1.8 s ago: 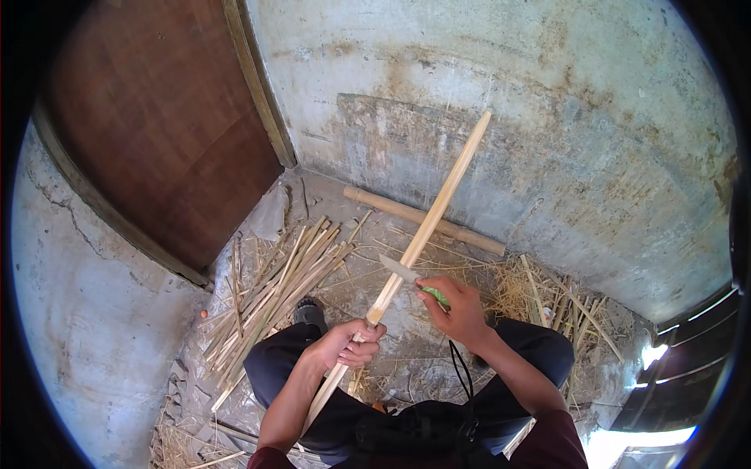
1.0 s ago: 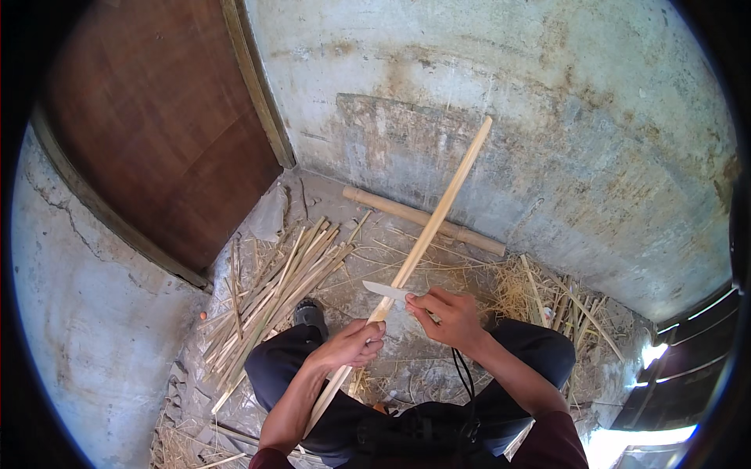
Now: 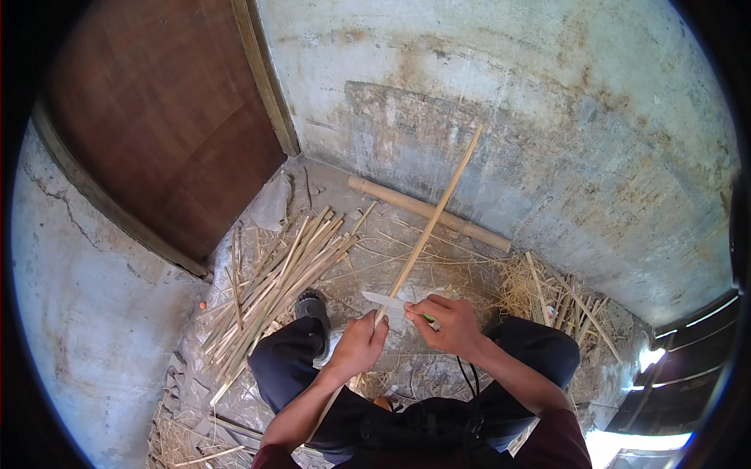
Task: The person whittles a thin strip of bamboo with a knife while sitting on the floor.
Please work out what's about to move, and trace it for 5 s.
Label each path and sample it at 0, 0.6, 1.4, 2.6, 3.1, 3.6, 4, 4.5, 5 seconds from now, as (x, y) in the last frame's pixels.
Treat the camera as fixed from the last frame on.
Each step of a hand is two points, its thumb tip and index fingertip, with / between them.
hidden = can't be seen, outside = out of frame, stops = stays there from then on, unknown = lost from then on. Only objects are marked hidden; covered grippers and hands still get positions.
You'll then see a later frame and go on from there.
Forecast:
long flat bamboo strip: (400, 279) (402, 284) (417, 286) (410, 293) (403, 293) (405, 300) (410, 321) (415, 320) (410, 290)
knife with green handle: (402, 305) (423, 282) (419, 300) (410, 307) (436, 267) (430, 277) (491, 226) (520, 204) (477, 250)
left hand: (384, 320)/(381, 323) (385, 326)/(379, 328) (392, 336)/(387, 335) (394, 336)/(385, 356) (391, 331)/(382, 344) (392, 338)/(383, 346) (387, 359)/(381, 363) (392, 362)/(385, 376) (395, 329)/(387, 327)
right hand: (411, 316)/(411, 312) (429, 292)/(429, 288) (418, 310)/(419, 304) (421, 311)/(422, 307) (439, 281)/(442, 280) (436, 286)/(438, 285) (484, 233)/(485, 232) (524, 210)/(521, 212) (485, 258)/(487, 246)

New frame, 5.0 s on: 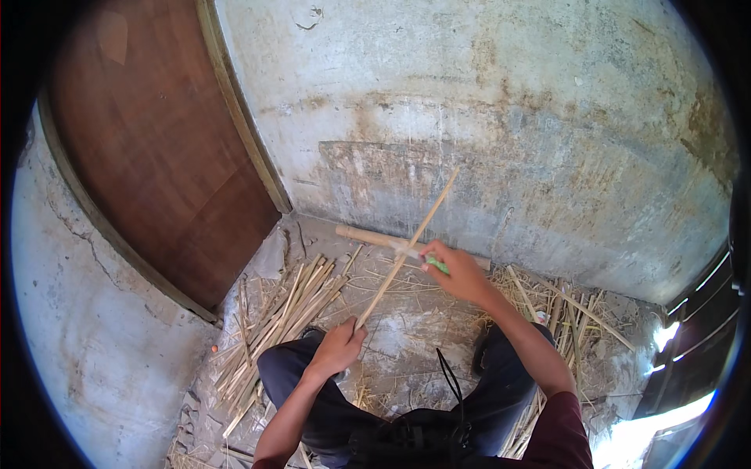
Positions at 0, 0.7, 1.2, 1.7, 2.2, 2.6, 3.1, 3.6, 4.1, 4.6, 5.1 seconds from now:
long flat bamboo strip: (375, 299) (393, 272) (388, 271) (388, 270) (389, 268) (387, 266) (382, 269) (389, 275) (390, 273) (384, 264) (373, 258)
knife with green handle: (421, 257) (398, 276) (385, 288) (412, 254) (379, 296) (382, 293) (429, 242) (427, 247) (491, 211) (453, 222) (451, 232)
left hand: (366, 331)/(361, 333) (394, 297)/(390, 298) (389, 319)/(368, 314) (380, 329)/(358, 319) (377, 330)/(357, 320) (378, 328)/(357, 319) (371, 333)/(349, 323) (373, 340)/(351, 329) (370, 345)/(349, 334) (366, 337)/(344, 328) (360, 331)/(339, 323)
right hand: (429, 262)/(431, 252) (406, 284)/(409, 275) (390, 299)/(389, 292) (410, 264)/(416, 266) (384, 304)/(392, 300) (386, 301)/(394, 296) (427, 247)/(435, 251) (428, 252)/(438, 253) (497, 208)/(501, 217) (457, 231)/(465, 206) (452, 241)/(452, 227)

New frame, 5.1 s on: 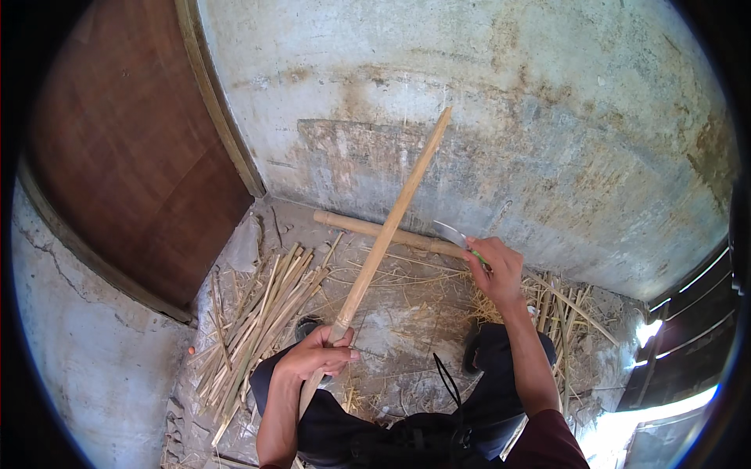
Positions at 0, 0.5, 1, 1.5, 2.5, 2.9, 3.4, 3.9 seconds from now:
long flat bamboo strip: (368, 270) (382, 282) (398, 280) (391, 279) (389, 274) (388, 271) (388, 275) (384, 278)
knife with green handle: (465, 243) (390, 317) (383, 327) (412, 278) (377, 316) (379, 308) (398, 290) (409, 274)
left hand: (357, 357)/(332, 349) (372, 361)/(345, 350) (374, 367)/(347, 354) (374, 365)/(344, 353) (364, 347)/(356, 351) (364, 329)/(360, 336) (366, 335)/(357, 342) (362, 339)/(352, 346)
right hand: (464, 252)/(467, 238) (399, 327)/(393, 317) (388, 338)/(388, 331) (411, 295)/(415, 294) (385, 327)/(386, 320) (388, 315)/(394, 316) (404, 298)/(408, 298) (412, 280)/(418, 280)

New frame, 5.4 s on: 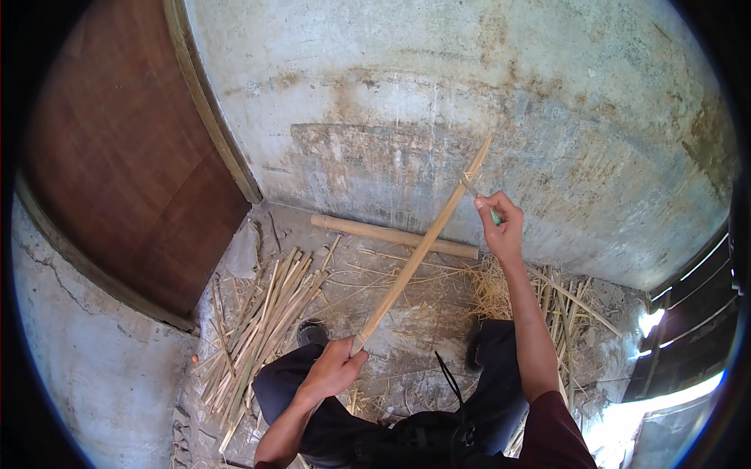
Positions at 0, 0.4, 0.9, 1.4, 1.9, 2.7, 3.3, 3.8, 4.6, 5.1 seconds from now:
long flat bamboo strip: (388, 301) (384, 301) (391, 307) (395, 316) (388, 297) (395, 284) (393, 279) (390, 280) (389, 278) (383, 279)
knife with green handle: (479, 198) (475, 196) (486, 202) (513, 193) (409, 273) (390, 300) (413, 270) (380, 309) (393, 291) (416, 259)
left hand: (362, 354)/(355, 355) (361, 353)/(353, 356) (363, 363)/(354, 365) (359, 372)/(354, 372) (362, 359)/(353, 367) (371, 349)/(360, 356) (366, 350)/(353, 357) (367, 345)/(356, 351) (367, 345)/(360, 348) (361, 347)/(349, 353)
right hand: (474, 203)/(478, 209) (472, 201)/(476, 205) (482, 205)/(487, 211) (511, 194)/(513, 203) (418, 281)/(418, 280) (397, 314)/(398, 309) (421, 279)/(424, 280) (388, 324)/(386, 311) (398, 306)/(398, 296) (421, 268)/(427, 269)

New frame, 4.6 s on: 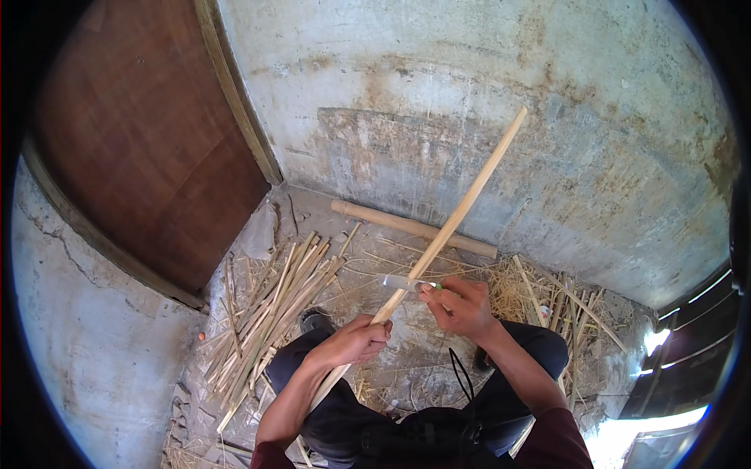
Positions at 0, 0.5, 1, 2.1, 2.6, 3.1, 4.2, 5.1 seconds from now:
long flat bamboo strip: (415, 271) (409, 272) (412, 270) (421, 282) (420, 287) (423, 291) (418, 281) (422, 275)
knife with green handle: (418, 285) (444, 254) (448, 257) (486, 238) (510, 208) (558, 197) (436, 282) (422, 303)
left hand: (386, 338)/(379, 340) (380, 340)/(367, 345) (376, 345)/(370, 346) (386, 347)/(379, 351) (384, 350)/(377, 353) (380, 360)/(373, 360) (411, 313)/(393, 315) (413, 324)/(417, 310)
right hand: (421, 300)/(424, 290) (448, 264)/(454, 266) (450, 266)/(458, 269) (475, 247)/(479, 247) (511, 214)/(514, 217) (556, 197)/(555, 207) (441, 291)/(445, 279) (433, 303)/(430, 297)

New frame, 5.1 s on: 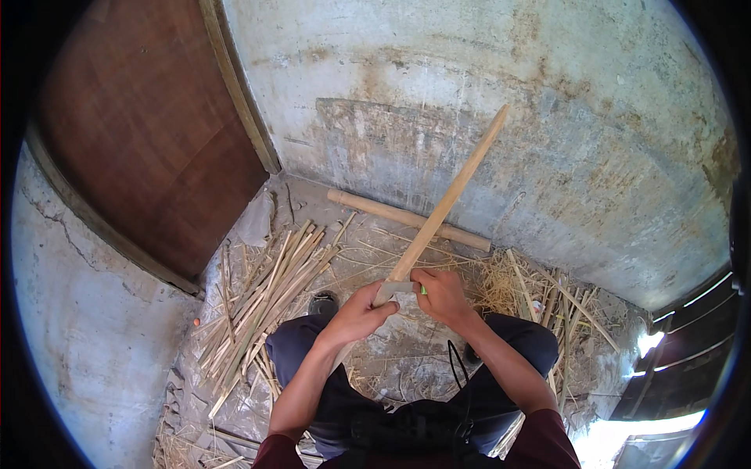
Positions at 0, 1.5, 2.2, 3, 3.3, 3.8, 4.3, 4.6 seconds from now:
long flat bamboo strip: (408, 259) (438, 241) (442, 270) (425, 280) (424, 277) (430, 254) (430, 245) (430, 242)
knife with green handle: (408, 287) (428, 267) (462, 253) (484, 211) (448, 253) (408, 292) (409, 287) (422, 270)
left hand: (398, 307)/(403, 294) (409, 319)/(411, 291) (408, 348)/(411, 320) (385, 361)/(387, 343) (383, 351)/(382, 336) (408, 317)/(400, 300) (406, 315)/(402, 296) (402, 318)/(397, 299)
right hand: (420, 288)/(417, 282) (437, 264)/(435, 257) (465, 255)/(465, 251) (486, 220)/(482, 210) (455, 251)/(450, 246) (417, 290)/(418, 284) (416, 283)/(421, 280) (430, 269)/(433, 264)

